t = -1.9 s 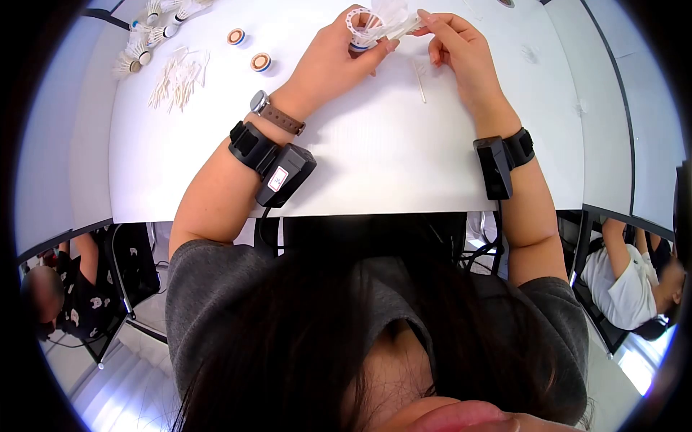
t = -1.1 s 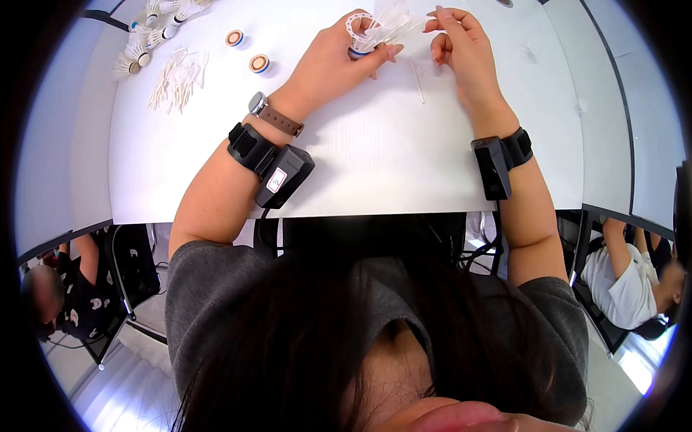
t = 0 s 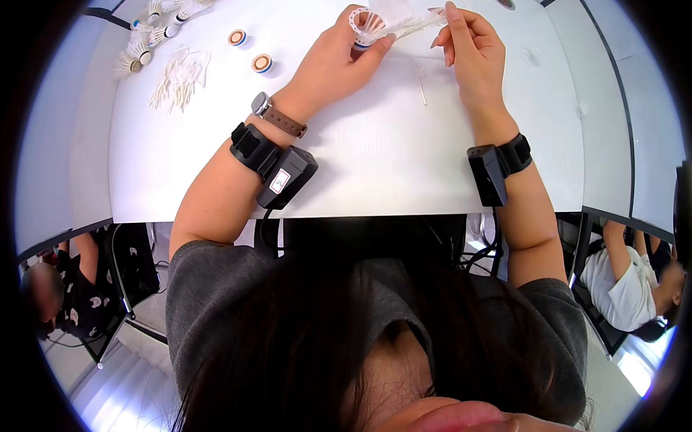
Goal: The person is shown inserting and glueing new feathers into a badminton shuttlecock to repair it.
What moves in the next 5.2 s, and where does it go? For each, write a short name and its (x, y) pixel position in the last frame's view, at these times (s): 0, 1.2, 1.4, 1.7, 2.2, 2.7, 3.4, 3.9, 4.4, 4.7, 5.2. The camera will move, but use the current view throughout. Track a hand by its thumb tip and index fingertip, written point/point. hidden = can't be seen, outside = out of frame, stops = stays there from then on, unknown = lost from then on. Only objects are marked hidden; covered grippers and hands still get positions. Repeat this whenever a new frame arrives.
white shuttlecock with blue band: (377, 24) (378, 28) (378, 29) (383, 37) (390, 52) (396, 62) (395, 59) (392, 55) stops
white feather: (424, 23) (437, 45) (439, 52) (438, 49) (440, 63) (442, 66) (438, 65) (435, 65) stops
left hand: (392, 45)/(379, 29) (391, 46)/(369, 23) (390, 46)/(371, 27) (390, 56)/(374, 32) (396, 71)/(381, 46) (398, 76)/(388, 53) (396, 74)/(386, 49) (394, 69)/(380, 45) stops
right hand: (453, 9)/(439, 19) (454, 17)/(447, 38) (463, 10)/(453, 47) (465, 14)/(451, 46) (471, 31)/(456, 64) (473, 36)/(459, 67) unknown

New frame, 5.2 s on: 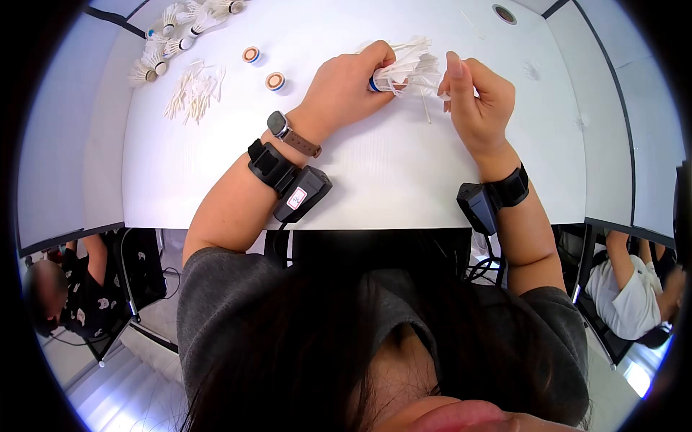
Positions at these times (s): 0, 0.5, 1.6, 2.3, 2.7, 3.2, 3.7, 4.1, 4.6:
white shuttlecock with blue band: (397, 76) (396, 75) (393, 69) (390, 63) (388, 61) (386, 59) (387, 60) (386, 59) (351, 36)
white feather: (434, 84) (427, 77) (425, 72) (418, 70) (417, 68) (415, 63) (411, 64) (409, 63) hidden
left hand: (401, 87)/(386, 65) (401, 85)/(386, 63) (404, 84)/(388, 60) (395, 75)/(381, 55) (394, 73)/(380, 51) (392, 71)/(378, 49) (398, 70)/(381, 51) (390, 71)/(376, 50) (387, 48)/(373, 54)
right hand: (440, 59)/(444, 87) (429, 67)/(440, 94) (427, 62)/(448, 52) (421, 66)/(432, 89) (425, 62)/(434, 82) (424, 59)/(423, 70) (419, 63)/(418, 72) (417, 62)/(414, 73) (418, 74)/(416, 62)

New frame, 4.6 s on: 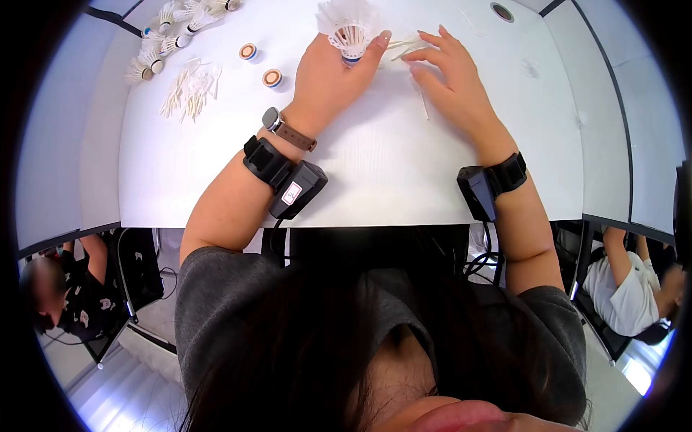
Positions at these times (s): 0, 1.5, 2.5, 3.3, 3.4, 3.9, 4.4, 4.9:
white shuttlecock with blue band: (349, 32) (354, 31) (380, 46) (373, 40) (375, 42) (384, 50) stops
white feather: (404, 44) (401, 50) (421, 50) (440, 48) (433, 53) (425, 47) stops
left hand: (385, 45)/(371, 50) (380, 43)/(374, 35) (390, 65)/(384, 39) (392, 57)/(379, 43) (395, 61)/(380, 47) (415, 79)/(393, 57) (414, 74)/(392, 58) (411, 74)/(388, 58)
right hand: (416, 71)/(414, 59) (421, 52)/(412, 44) (432, 41)/(422, 31) (462, 36)/(449, 39) (456, 40)/(446, 42) (442, 51)/(440, 43) (435, 51)/(436, 44) (435, 52)/(434, 47)

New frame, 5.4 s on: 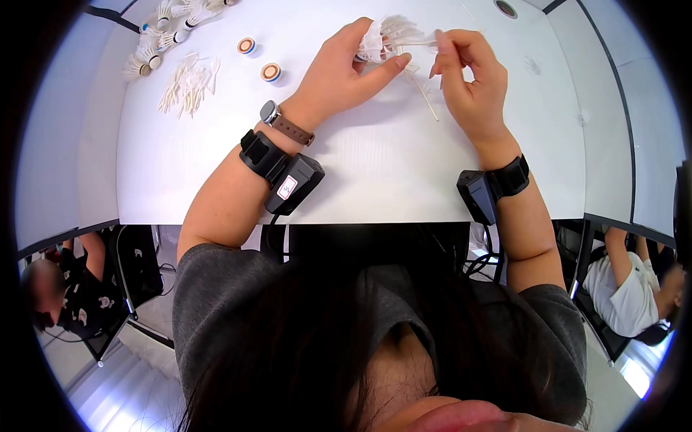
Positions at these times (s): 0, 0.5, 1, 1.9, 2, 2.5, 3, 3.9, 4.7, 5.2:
white shuttlecock with blue band: (382, 41) (388, 44) (389, 44) (390, 43) (390, 43) (389, 44) (390, 45) stops
left hand: (407, 65)/(387, 50) (411, 70)/(397, 50) (411, 71)/(400, 49) (413, 73)/(391, 48) (413, 73)/(392, 47) (413, 74)/(394, 44) (415, 77)/(393, 48) (416, 78)/(398, 45) (413, 77)/(395, 46) (417, 82)/(401, 47)

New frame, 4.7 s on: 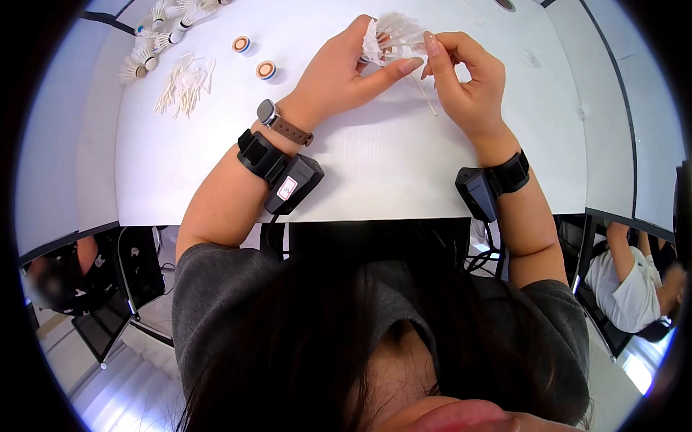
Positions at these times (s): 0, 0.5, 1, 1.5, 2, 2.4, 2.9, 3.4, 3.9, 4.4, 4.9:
white shuttlecock with blue band: (387, 40) (390, 43) (388, 43) (387, 38) (367, 18) outside outside (389, 3) (390, 22) (417, 58) (413, 50)
white feather: hidden hidden hidden hidden (424, 71) (424, 71) outside outside outside (473, 2) outside
left hand: (410, 71)/(392, 40) (415, 76)/(397, 41) (412, 76)/(393, 40) (410, 70)/(385, 39) (393, 48)/(351, 11) outside outside (400, 24)/(393, 4) (406, 26)/(401, 22) (415, 55)/(423, 38) (411, 47)/(421, 31)
right hand: (426, 44)/(423, 46) (424, 43)/(423, 46) (420, 46)/(416, 46) (430, 38)/(422, 42) (431, 51)/(433, 51) (399, 90)/(385, 71) (418, 45)/(403, 38) (444, 51)/(429, 41) (454, 39)/(441, 29) (458, 44)/(446, 42) (464, 17)/(454, 33)

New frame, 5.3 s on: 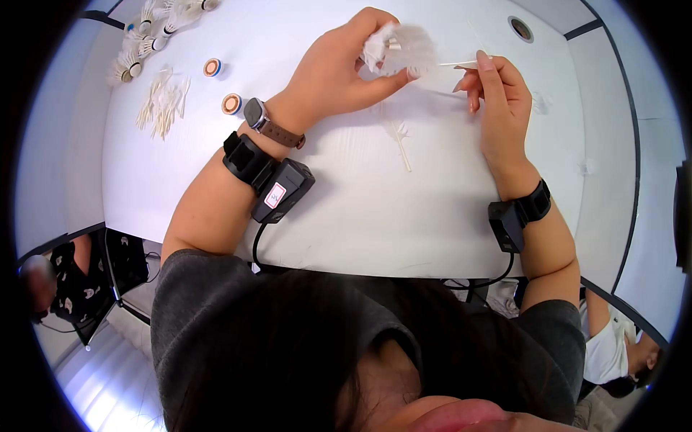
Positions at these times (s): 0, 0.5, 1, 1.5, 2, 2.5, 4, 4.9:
white shuttlecock with blue band: (394, 51) (393, 88) (395, 93) (408, 59) (408, 58) (406, 60) (404, 66) (404, 66)
white feather: (463, 64) (442, 72) (452, 70) (457, 75) (464, 86) (460, 98) (444, 87) (441, 87)
left hand: (402, 73)/(400, 37) (401, 83)/(406, 71) (389, 90)/(408, 70) (408, 86)/(408, 46) (406, 92)/(409, 62) (410, 94)/(407, 60) (414, 98)/(408, 57) (414, 99)/(410, 56)
right hand: (481, 58)/(466, 71) (473, 61)/(456, 60) (457, 65)/(448, 84) (469, 71)/(477, 100) (469, 89)/(467, 93) (452, 86)/(451, 93) (441, 91)/(439, 107) (440, 91)/(438, 109)

